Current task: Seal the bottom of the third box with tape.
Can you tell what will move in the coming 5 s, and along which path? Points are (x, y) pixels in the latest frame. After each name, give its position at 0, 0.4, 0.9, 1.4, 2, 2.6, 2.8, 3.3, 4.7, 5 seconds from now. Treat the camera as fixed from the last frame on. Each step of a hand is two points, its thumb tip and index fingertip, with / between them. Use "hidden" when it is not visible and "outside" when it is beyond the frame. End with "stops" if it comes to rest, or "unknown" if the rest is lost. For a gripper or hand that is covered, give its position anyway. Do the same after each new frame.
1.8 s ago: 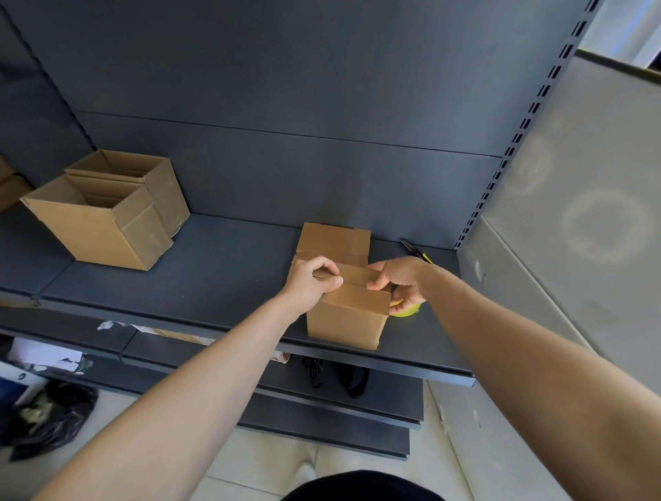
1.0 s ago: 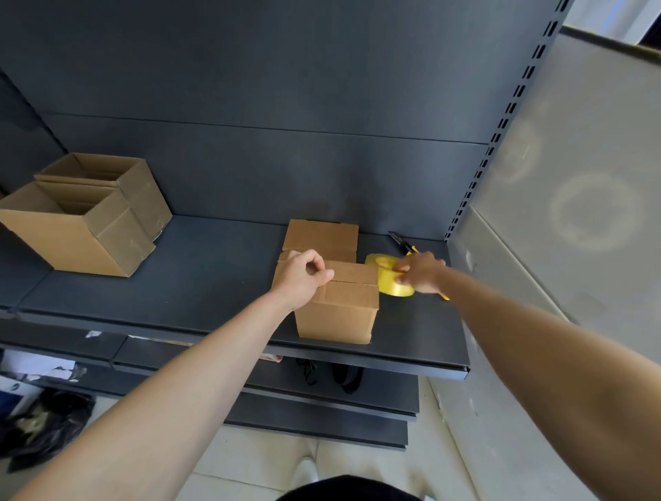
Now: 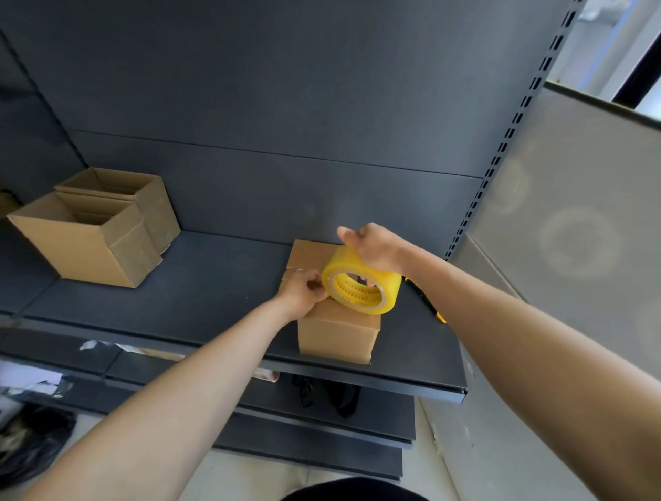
small brown cardboard box: (339, 325) (338, 324) (364, 328) stops
yellow tape roll: (360, 281) (378, 287) (357, 281) (354, 280) (362, 275) (384, 277) (385, 277) (386, 275) (410, 281) (406, 281)
left hand: (329, 287)/(329, 283) (329, 288)/(329, 292) (320, 260)/(327, 275) (324, 253)/(318, 270) (322, 281)/(328, 283) (348, 259)/(346, 272) (352, 262)/(349, 275) (350, 254)/(343, 256) (368, 272)/(373, 294) (364, 286)/(369, 294)
right hand: (341, 228)/(351, 246) (342, 254)/(364, 272) (334, 270)/(339, 272) (328, 267)/(336, 271) (355, 255)/(355, 266) (390, 261)/(380, 267) (393, 262)/(382, 267) (392, 259)/(381, 263) (409, 271)/(399, 272) (399, 271)/(394, 271)

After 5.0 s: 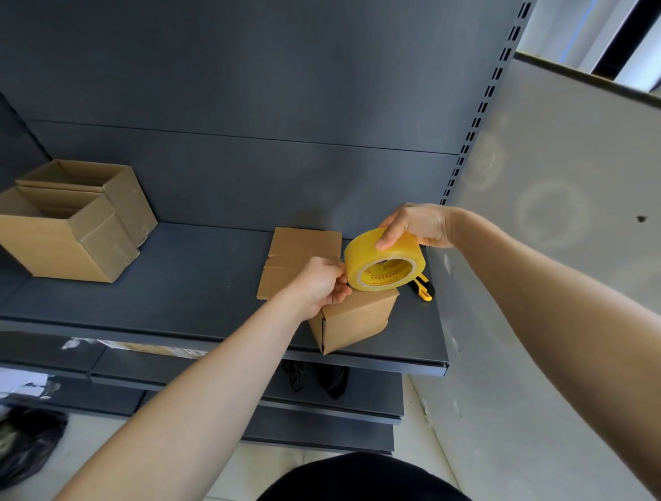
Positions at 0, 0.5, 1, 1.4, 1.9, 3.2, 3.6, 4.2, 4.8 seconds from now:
small brown cardboard box: (352, 314) (352, 314) (352, 314) (352, 314) (352, 314) (343, 310) (341, 306) stops
yellow tape roll: (383, 260) (384, 255) (396, 274) (372, 272) (360, 274) (376, 261) (398, 265) (415, 268) (408, 290)
left hand: (342, 267)/(347, 275) (317, 265)/(320, 270) (296, 275)/(285, 275) (279, 289)/(279, 292) (278, 302)/(279, 303) (337, 312)/(311, 260) (336, 313)/(311, 260) (335, 313)/(313, 261) (339, 301)/(311, 259)
right hand: (375, 250)/(371, 251) (343, 254)/(367, 238) (334, 275)/(362, 255) (316, 285)/(338, 256) (313, 288)/(329, 254) (325, 264)/(361, 258) (346, 272)/(373, 255) (359, 265)/(399, 259) (362, 278)/(394, 278)

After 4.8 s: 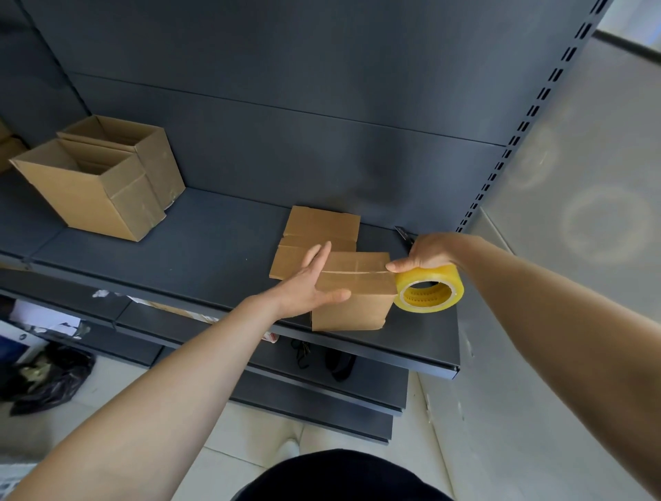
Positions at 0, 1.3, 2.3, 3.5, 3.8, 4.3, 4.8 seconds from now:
small brown cardboard box: (353, 291) (388, 266) (389, 246) (395, 229) stops
yellow tape roll: (428, 287) (422, 323) (396, 310) (384, 295) (380, 293) (378, 291) (372, 289)
yellow and black utility knife: (407, 239) (407, 239) (407, 239) (443, 251) (452, 257) (463, 258) (434, 261)
left hand: (353, 289)/(330, 242) (390, 223)/(379, 219) (400, 268)/(398, 222) (387, 259)/(379, 262) (388, 259)/(378, 261) (393, 259)/(382, 266) (392, 259)/(380, 266)
right hand: (380, 268)/(414, 273) (404, 285)/(408, 294) (385, 299)/(386, 307) (431, 276)/(444, 270) (441, 284)/(448, 277) (455, 292)/(451, 278) (449, 299)/(443, 284)

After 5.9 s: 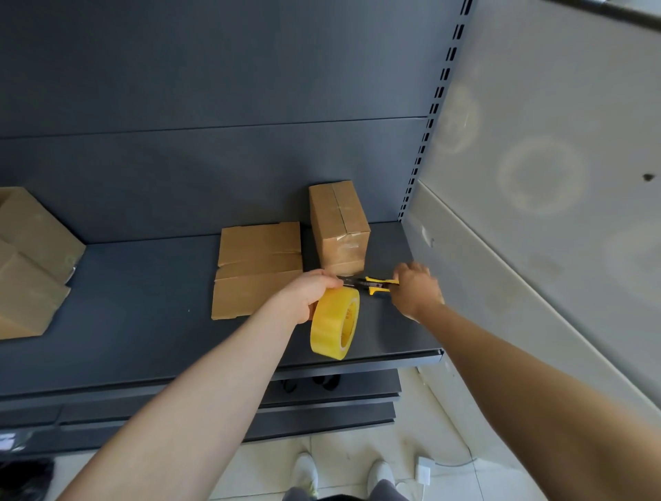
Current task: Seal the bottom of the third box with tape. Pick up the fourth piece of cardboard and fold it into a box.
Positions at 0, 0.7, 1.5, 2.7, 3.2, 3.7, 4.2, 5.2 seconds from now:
small brown cardboard box: (339, 226) (339, 226) (339, 226) (338, 226) (356, 222) (362, 230) (365, 220) (90, 237)
yellow tape roll: (335, 322) (370, 303) (383, 312) (372, 315) stops
yellow and black utility knife: (374, 285) (398, 284) stops
left hand: (344, 285)/(341, 284) (372, 283)/(368, 281) (383, 307)/(342, 305) (332, 224)/(313, 229) (331, 231)/(316, 233) (339, 234)/(320, 224) (332, 216)/(324, 223) (55, 274)/(49, 258)
right hand: (394, 285)/(399, 277) (387, 274)/(384, 283) (394, 275)/(392, 291) (354, 197)/(363, 189) (359, 179)/(374, 181) (384, 206)/(392, 207) (393, 207)/(401, 222) (135, 268)/(128, 255)

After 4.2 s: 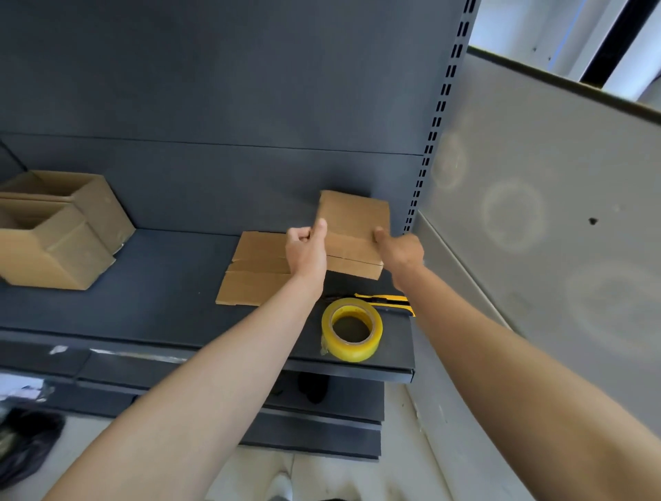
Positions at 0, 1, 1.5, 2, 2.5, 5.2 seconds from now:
small brown cardboard box: (352, 233) (137, 219) stops
brown folding cardboard box: (255, 269) (255, 269) (255, 269) (255, 269) (257, 269) (280, 290)
left hand: (321, 223)/(315, 230) (105, 243)/(104, 230) (126, 244)/(119, 236) (190, 263)/(198, 259) (225, 281)/(223, 280) (239, 260)/(234, 271)
right hand: (377, 225)/(386, 241) (163, 247)/(161, 238) (157, 245)/(154, 231) (265, 255)/(271, 253) (282, 268)/(283, 267) (299, 261)/(302, 245)

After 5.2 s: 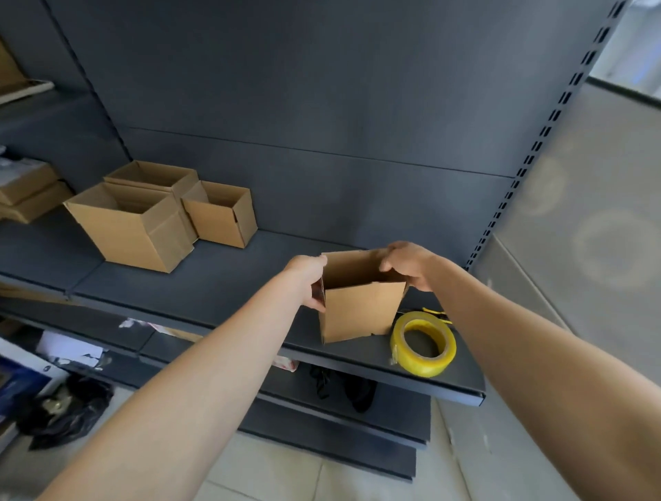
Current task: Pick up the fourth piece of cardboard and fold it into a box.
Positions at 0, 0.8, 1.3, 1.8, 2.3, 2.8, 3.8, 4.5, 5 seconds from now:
left hand: (329, 262)/(319, 272) (342, 275)/(332, 269) (334, 282)/(333, 274) (313, 263)/(317, 258) (339, 271)/(319, 258) (327, 276)/(315, 254) (339, 272)/(345, 264) (360, 287)/(350, 281) (358, 290)/(368, 289)
right hand: (383, 269)/(382, 255) (381, 239)/(377, 254) (387, 252)/(379, 256) (385, 251)/(381, 253) (386, 250)/(383, 253) (377, 246)/(383, 254) (360, 245)/(381, 253) (394, 270)/(380, 261) (384, 274)/(378, 263)

